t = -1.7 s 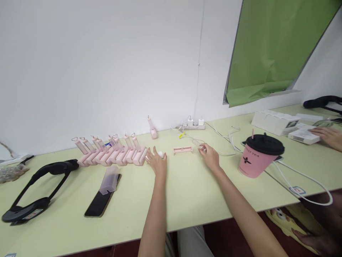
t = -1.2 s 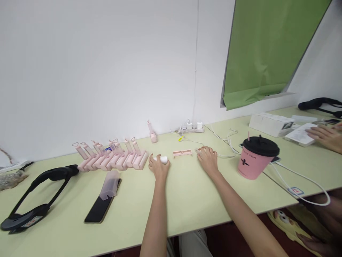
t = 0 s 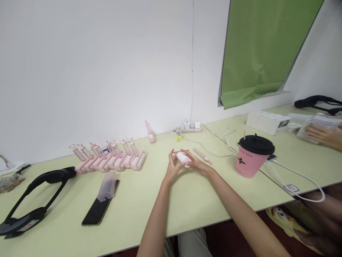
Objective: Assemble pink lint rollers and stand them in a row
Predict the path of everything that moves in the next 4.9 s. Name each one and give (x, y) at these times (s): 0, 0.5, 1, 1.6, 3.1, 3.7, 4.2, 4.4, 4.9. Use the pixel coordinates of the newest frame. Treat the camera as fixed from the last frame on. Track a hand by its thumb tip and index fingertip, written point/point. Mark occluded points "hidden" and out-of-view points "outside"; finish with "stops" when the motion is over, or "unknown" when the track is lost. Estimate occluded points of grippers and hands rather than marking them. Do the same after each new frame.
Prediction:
white lint roll: (183, 159) (191, 150) (189, 150) (186, 154) (177, 155) (181, 160) (185, 159) (189, 157) (179, 161)
pink roller frame: (180, 153) (179, 153) (183, 157) (183, 162) (182, 159) (184, 172) (189, 173) (191, 173) (190, 168)
left hand: (183, 162)/(174, 149) (173, 158)/(175, 151) (184, 159)/(183, 152) (181, 162)/(178, 152) (184, 162)/(177, 147) (189, 167)/(183, 155) (191, 167)/(186, 154) (194, 168)/(188, 151) (186, 163)/(178, 152)
right hand: (187, 161)/(182, 149) (185, 156)/(190, 145) (187, 154)/(191, 143) (188, 157)/(188, 149) (184, 156)/(182, 150) (185, 153)/(182, 154) (188, 153)/(185, 154) stops

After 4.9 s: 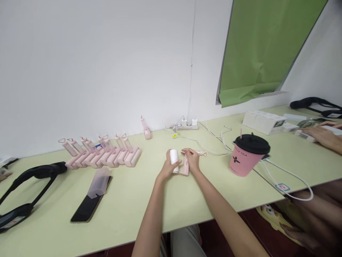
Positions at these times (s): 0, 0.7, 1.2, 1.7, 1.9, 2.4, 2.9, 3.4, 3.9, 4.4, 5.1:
white lint roll: (174, 158) (179, 164) (165, 161) (169, 157) (176, 157) (173, 156) (176, 162) (176, 163) stops
pink roller frame: (185, 166) (185, 170) (168, 168) (174, 161) (181, 154) (177, 169) (179, 176) (181, 175) stops
left hand: (181, 160)/(173, 150) (180, 156)/(177, 151) (160, 154)/(160, 154) (160, 152)/(160, 149) (179, 161)/(175, 148) (178, 159)/(173, 152) (184, 168)/(177, 155) (185, 168)/(176, 155) (185, 170)/(177, 157) (185, 168)/(177, 157) (185, 167)/(176, 156)
right hand: (186, 150)/(183, 150) (184, 149)/(176, 151) (167, 169)/(165, 155) (171, 163)/(170, 154) (179, 155)/(176, 149) (179, 152)/(176, 154) (181, 154)/(177, 154) (181, 154)/(177, 155) (180, 154)/(177, 155) (180, 154)/(177, 155) (178, 153)/(177, 159)

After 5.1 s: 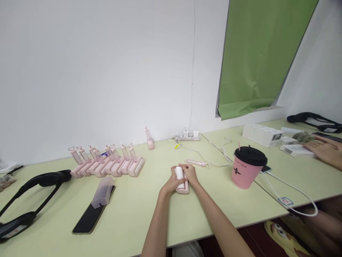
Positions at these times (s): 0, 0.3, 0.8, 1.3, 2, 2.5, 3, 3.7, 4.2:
white lint roll: (180, 175) (180, 176) (164, 165) (162, 166) (163, 166) (165, 167) (165, 165) (163, 167) (163, 167)
pink roller frame: (185, 186) (186, 186) (169, 166) (167, 167) (169, 168) (171, 169) (171, 167) (169, 170) (169, 170)
pink roller handle with loop: (196, 162) (196, 162) (190, 161) (175, 166) (175, 167) (177, 167) (177, 165) (175, 168) (175, 168)
translucent roller cover: (103, 192) (103, 192) (103, 192) (103, 192) (103, 192) (103, 192) (103, 192) (104, 185) (157, 172)
left hand: (187, 178)/(178, 167) (187, 179)/(169, 164) (168, 164)/(162, 159) (165, 161)/(165, 162) (167, 163)/(165, 162) (169, 163)/(167, 162) unknown
right hand: (180, 164)/(179, 170) (180, 164)/(177, 167) (190, 161)/(188, 156) (178, 168)/(175, 165) (178, 169)/(174, 165) (179, 169)/(175, 165) (179, 167)/(176, 163) (178, 169)/(175, 165) (178, 169)/(174, 165)

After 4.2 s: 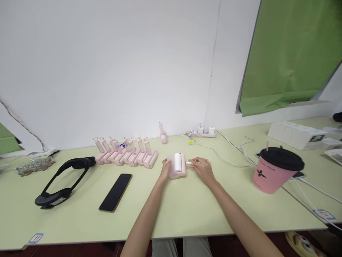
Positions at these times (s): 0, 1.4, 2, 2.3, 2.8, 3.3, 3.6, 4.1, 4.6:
pink roller frame: (183, 165) (174, 148) (172, 135) (170, 137) stops
pink roller handle with loop: (191, 163) (174, 137) (169, 126) stops
pink roller frame: (149, 159) (149, 159) (149, 159) (149, 159) (154, 155) (172, 154) (183, 159) stops
translucent pink handle tube: (148, 146) (148, 146) (148, 146) (148, 146) (153, 146) (186, 162) (191, 161) stops
pink handle cap with loop: (146, 139) (146, 139) (146, 139) (146, 139) (153, 141) (194, 166) hidden hidden hidden
translucent roller cover: (153, 159) (153, 159) (153, 159) (153, 159) (157, 155) (168, 157) (178, 158) (178, 158) (162, 156)
left hand: (170, 159)/(168, 159) (177, 149)/(172, 146) (173, 137)/(169, 135) (177, 139)/(173, 134) (156, 157)/(153, 149) (178, 162)/(181, 155) (175, 155)/(173, 152) (174, 158)/(173, 154) (160, 159)/(158, 154)
right hand: (193, 165)/(189, 161) (201, 162)/(194, 159) (206, 161)/(200, 160) (205, 160)/(199, 160) (202, 160)/(198, 161) (191, 165)/(191, 157) (196, 164)/(191, 160) stops

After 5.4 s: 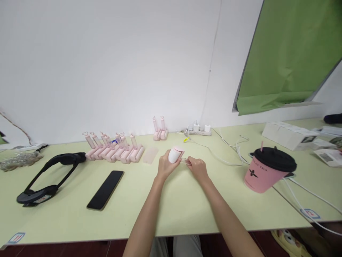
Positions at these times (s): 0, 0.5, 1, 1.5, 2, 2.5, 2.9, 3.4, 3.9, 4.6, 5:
white lint roll: (174, 155) (151, 164) (174, 144) (174, 148) (170, 149) (170, 149) (170, 149) (170, 149) (170, 148) (176, 156) (176, 158)
pink roller frame: (180, 152) (158, 165) (176, 141) (176, 148) (177, 147) (177, 147) (177, 147) (177, 147) (176, 147) (179, 152) (178, 156)
translucent pink handle tube: (185, 161) (194, 155) (190, 163) (192, 153) (184, 157) (182, 158) (171, 150) (196, 156) stops
pink handle cap with loop: hidden hidden hidden hidden (191, 155) (184, 155) (190, 151) (190, 159) (202, 161) stops
left hand: (180, 160)/(175, 154) (161, 161)/(160, 161) (176, 148)/(172, 142) (174, 148)/(170, 141) (180, 160)/(180, 157) (179, 161)/(179, 163) (173, 154)/(171, 156) (167, 152)/(170, 153) (166, 155)/(167, 148) (174, 162)/(173, 154) (175, 161)/(175, 155)
right hand: (187, 160)/(190, 164) (199, 158)/(198, 161) (196, 164)/(191, 160) (198, 159)/(197, 152) (189, 154)/(190, 155) (188, 158)/(187, 161) (189, 153)/(191, 158) (189, 154)/(191, 148) (175, 162)/(175, 156) (181, 154)/(178, 150) (177, 158)/(179, 155)

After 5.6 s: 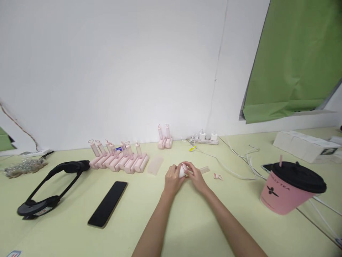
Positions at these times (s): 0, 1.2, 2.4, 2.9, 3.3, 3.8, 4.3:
white lint roll: (183, 171) (180, 170) (186, 177) (183, 178) (179, 164) (188, 167) (183, 169)
pink roller frame: (185, 167) (175, 168) (177, 180) (186, 187) (184, 184) (166, 158) (169, 158)
left hand: (184, 174)/(182, 164) (175, 164)/(175, 163) (183, 186)/(178, 181) (186, 183)/(177, 188) (186, 184)/(179, 190) (173, 167)/(171, 166) (177, 174)/(178, 164)
right hand: (185, 169)/(183, 163) (181, 176)/(180, 165) (186, 182)/(181, 172) (182, 168)/(182, 175) (181, 156)/(178, 163) (191, 160)/(190, 166) (188, 173)/(186, 164)

